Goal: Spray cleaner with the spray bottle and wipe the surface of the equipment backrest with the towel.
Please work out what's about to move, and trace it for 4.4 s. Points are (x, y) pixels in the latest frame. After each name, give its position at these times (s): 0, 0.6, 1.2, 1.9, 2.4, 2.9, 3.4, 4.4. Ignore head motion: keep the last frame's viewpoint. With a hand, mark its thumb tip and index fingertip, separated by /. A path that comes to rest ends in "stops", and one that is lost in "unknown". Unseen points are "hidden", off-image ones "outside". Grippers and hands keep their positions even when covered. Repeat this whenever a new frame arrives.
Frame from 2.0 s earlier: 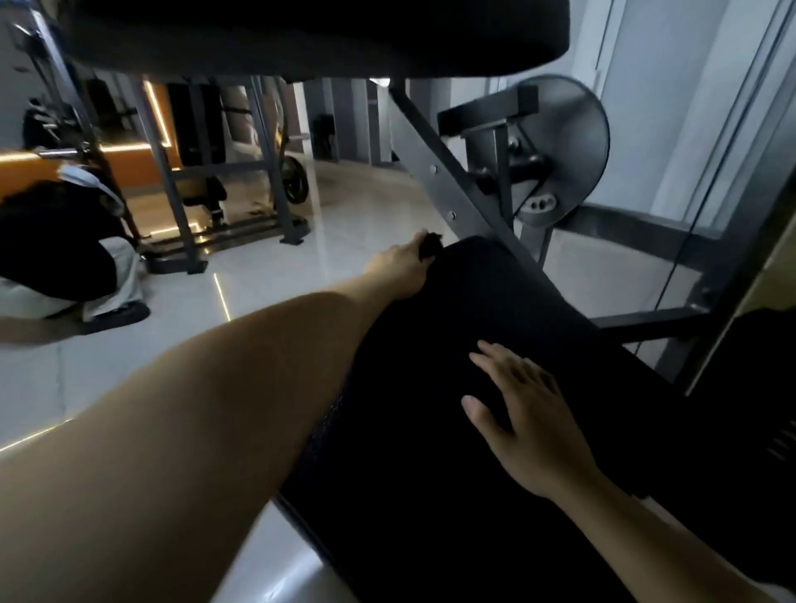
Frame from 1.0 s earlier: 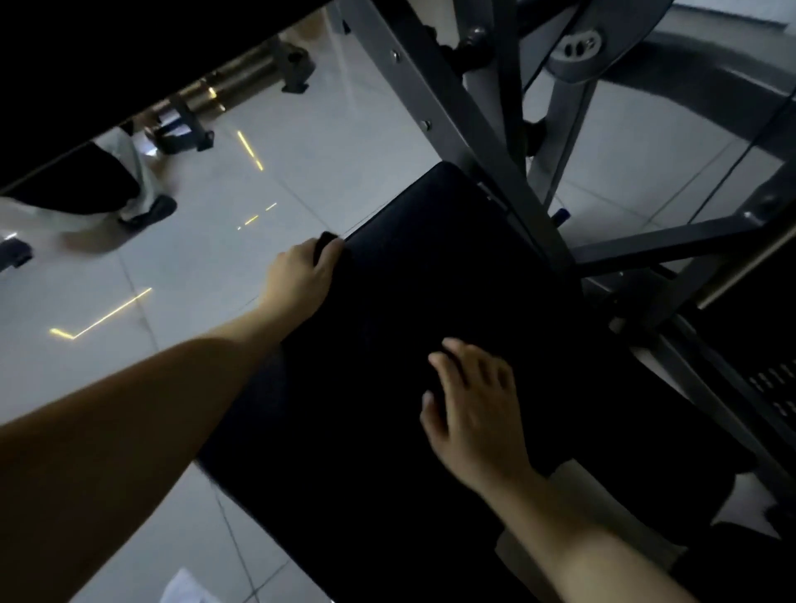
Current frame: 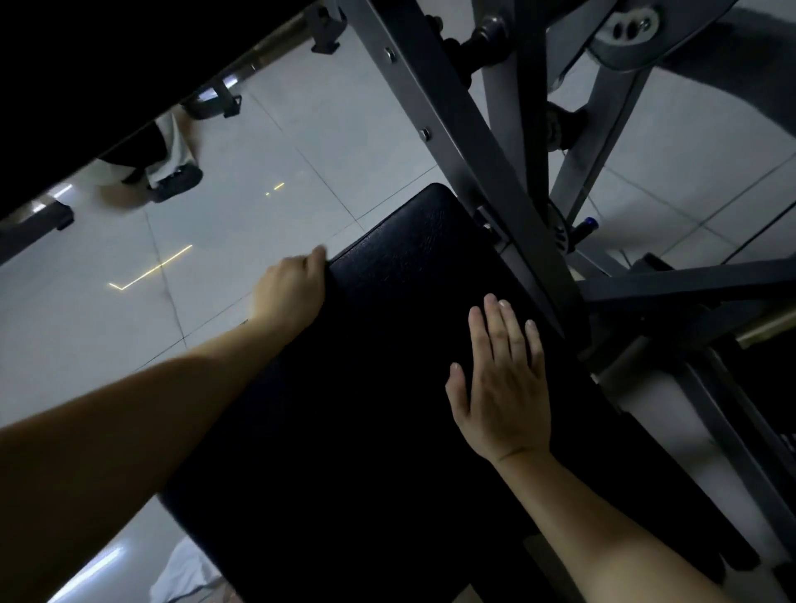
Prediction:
dark brown towel: (416, 183) (418, 179) (459, 229) (442, 211) (460, 234) (446, 221) (461, 238) (484, 255)
left hand: (318, 248)/(318, 282) (446, 181)/(431, 204) (520, 289)/(525, 250) (417, 260)/(378, 223) stops
right hand: (458, 362)/(483, 309) (456, 362)/(481, 309) (458, 360)/(478, 317) (465, 197)/(460, 190) (488, 255)/(499, 274) (466, 225)/(478, 235) (481, 235)/(488, 252) (498, 255)/(494, 274)

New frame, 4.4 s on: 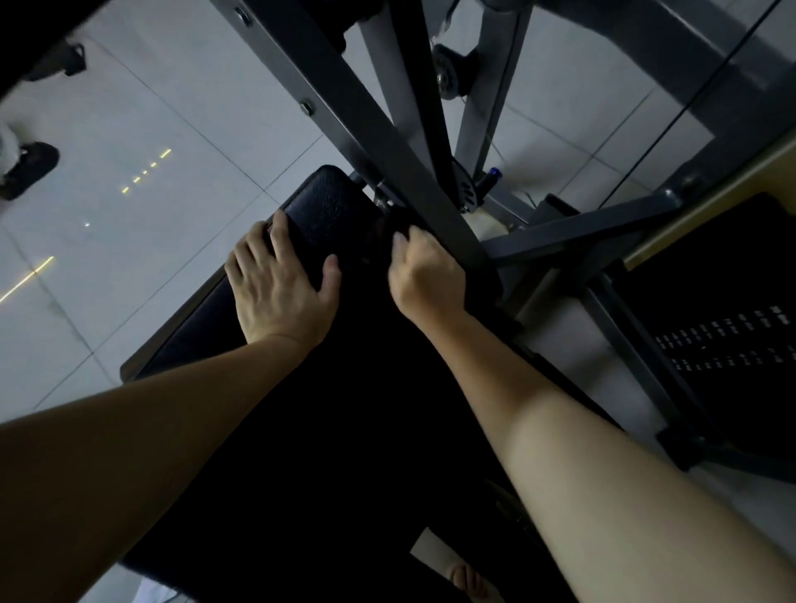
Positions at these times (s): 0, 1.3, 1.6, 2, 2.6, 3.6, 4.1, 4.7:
dark brown towel: (392, 236) (593, 437) (609, 461) (629, 492) hidden (452, 581) (422, 573) (560, 552)
left hand: (329, 256)/(276, 217) (448, 362)/(448, 302) (460, 373)/(457, 315) (459, 372)/(454, 311) (460, 372)/(456, 313) (461, 375)/(458, 315) (459, 379)/(454, 318) outside
right hand: (403, 236)/(406, 253) (521, 365)/(516, 359) (598, 430)/(599, 457) (568, 496)/(594, 480) (466, 481)/(469, 462) outside (439, 601)/(438, 594) (559, 590)/(576, 546)

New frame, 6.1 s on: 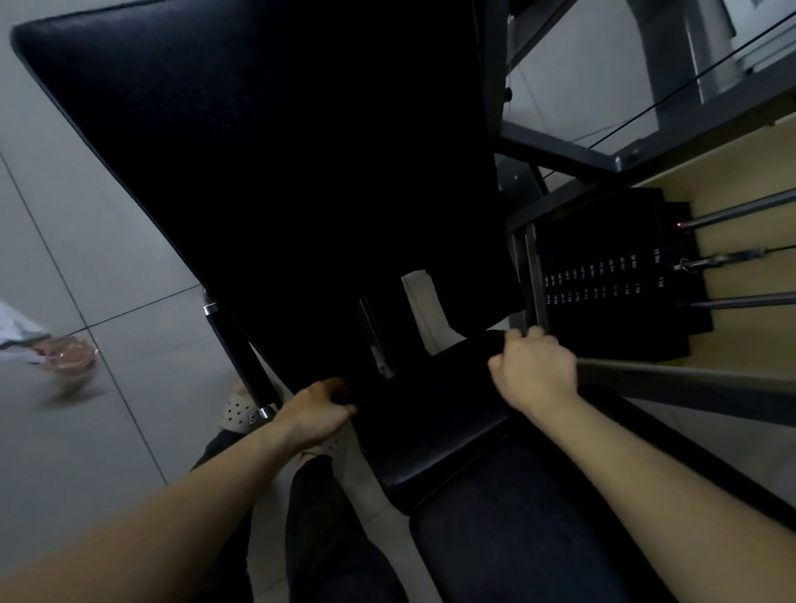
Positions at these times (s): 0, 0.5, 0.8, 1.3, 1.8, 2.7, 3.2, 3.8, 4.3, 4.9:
dark brown towel: (500, 343) (486, 359) (436, 380) (540, 359) hidden hidden (647, 418) outside outside (513, 431)
left hand: (352, 407)/(354, 394) (359, 407)/(353, 388) (360, 401)/(356, 384) (404, 397)/(398, 399) (593, 470)/(591, 421) outside (645, 446)/(631, 401) outside/(773, 573) outside (512, 458)/(503, 473)
right hand: (502, 352)/(519, 345) (494, 371)/(506, 354) (432, 412)/(447, 391) (508, 388)/(520, 363) outside outside outside outside outside outside

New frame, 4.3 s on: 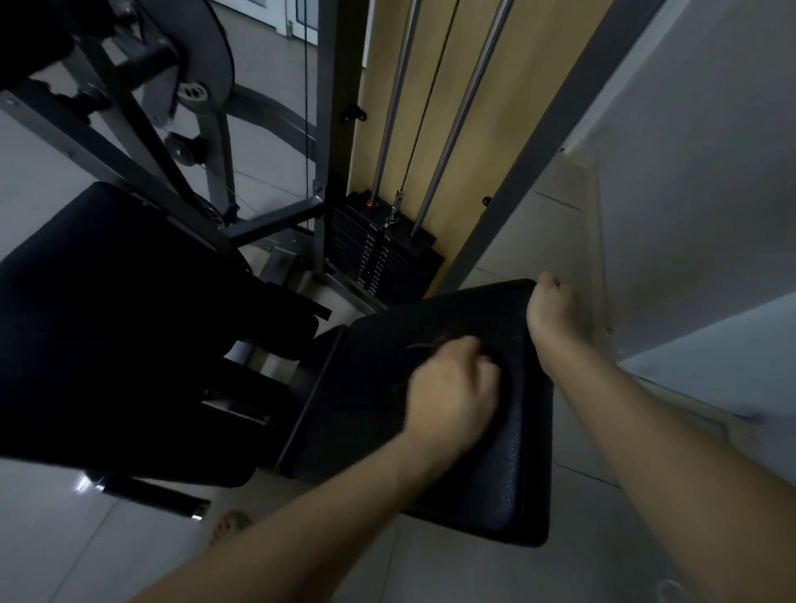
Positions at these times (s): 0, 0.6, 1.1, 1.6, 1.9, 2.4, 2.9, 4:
dark brown towel: (425, 358) (308, 379) (399, 395) (370, 415) (537, 466) (290, 412) (407, 345) (511, 277)
left hand: (484, 358)/(481, 373) (319, 391)/(323, 403) (414, 428)/(412, 434) (395, 433)/(398, 438) (551, 510)/(525, 498) (296, 424)/(302, 437) (418, 366)/(419, 372) (526, 298)/(520, 308)
right hand: (557, 280)/(541, 292) (551, 282)/(533, 295) (541, 319)/(553, 310) (543, 316)/(550, 308) (539, 320)/(548, 313) stops

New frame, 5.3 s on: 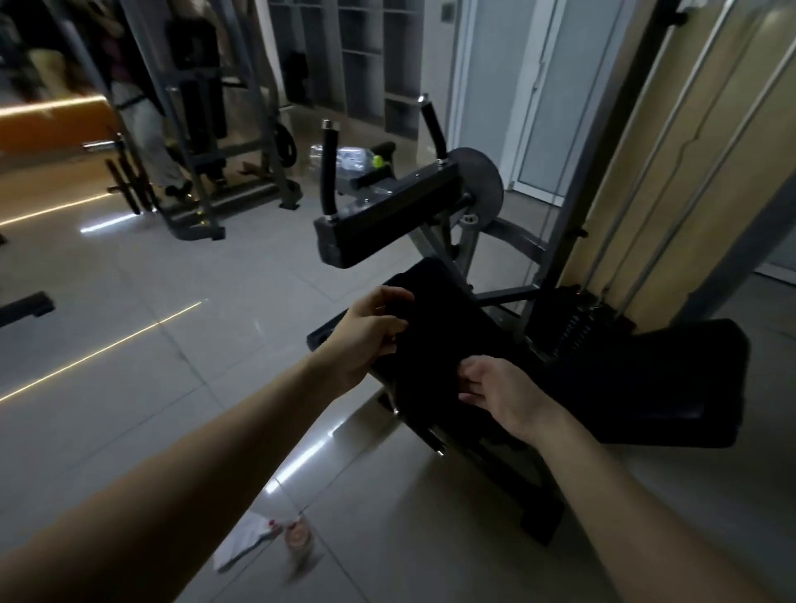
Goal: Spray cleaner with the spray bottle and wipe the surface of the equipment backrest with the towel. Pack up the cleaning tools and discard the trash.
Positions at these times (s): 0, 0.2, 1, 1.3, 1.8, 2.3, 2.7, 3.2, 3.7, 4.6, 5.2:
dark brown towel: (425, 348) (350, 341) (303, 369) (321, 369) (301, 382) (275, 384) (251, 448) (266, 513) (279, 517) (296, 499) (284, 446)
white tissue: (243, 537) (243, 537) (243, 537) (243, 537) (243, 537) (243, 537) (243, 537) (243, 537) (243, 537) (248, 546) (249, 510)
pink spray bottle: (297, 536) (297, 536) (297, 536) (297, 536) (297, 536) (297, 536) (297, 536) (297, 536) (298, 531) (298, 522) (284, 480)
left hand: (405, 330)/(415, 302) (343, 317)/(357, 288) (302, 352)/(300, 321) (289, 352)/(294, 349) (246, 399)/(238, 394) (226, 421)/(217, 419) (218, 451)/(211, 468) (238, 516)/(244, 512) (263, 518)/(263, 524) (256, 538)/(249, 528) (237, 498)/(232, 505)
right hand: (464, 369)/(447, 373) (369, 354)/(358, 348) (307, 340)/(303, 345) (349, 329)/(340, 334) (328, 323)/(327, 332) (311, 336)/(308, 342) (266, 430)/(265, 418) (266, 505)/(251, 503) (282, 497)/(274, 495) (298, 497)/(297, 494) (283, 443)/(284, 438)

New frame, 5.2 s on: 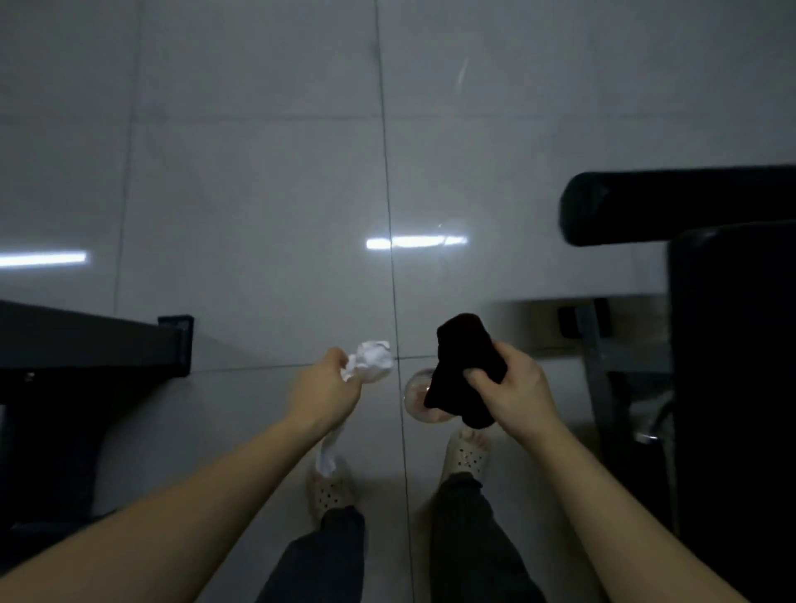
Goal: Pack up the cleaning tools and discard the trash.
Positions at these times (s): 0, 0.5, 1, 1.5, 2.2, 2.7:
white tissue: (361, 370) outside hidden hidden outside hidden
pink spray bottle: (427, 395) outside hidden hidden hidden hidden
left hand: (357, 369)/(347, 372) outside unknown

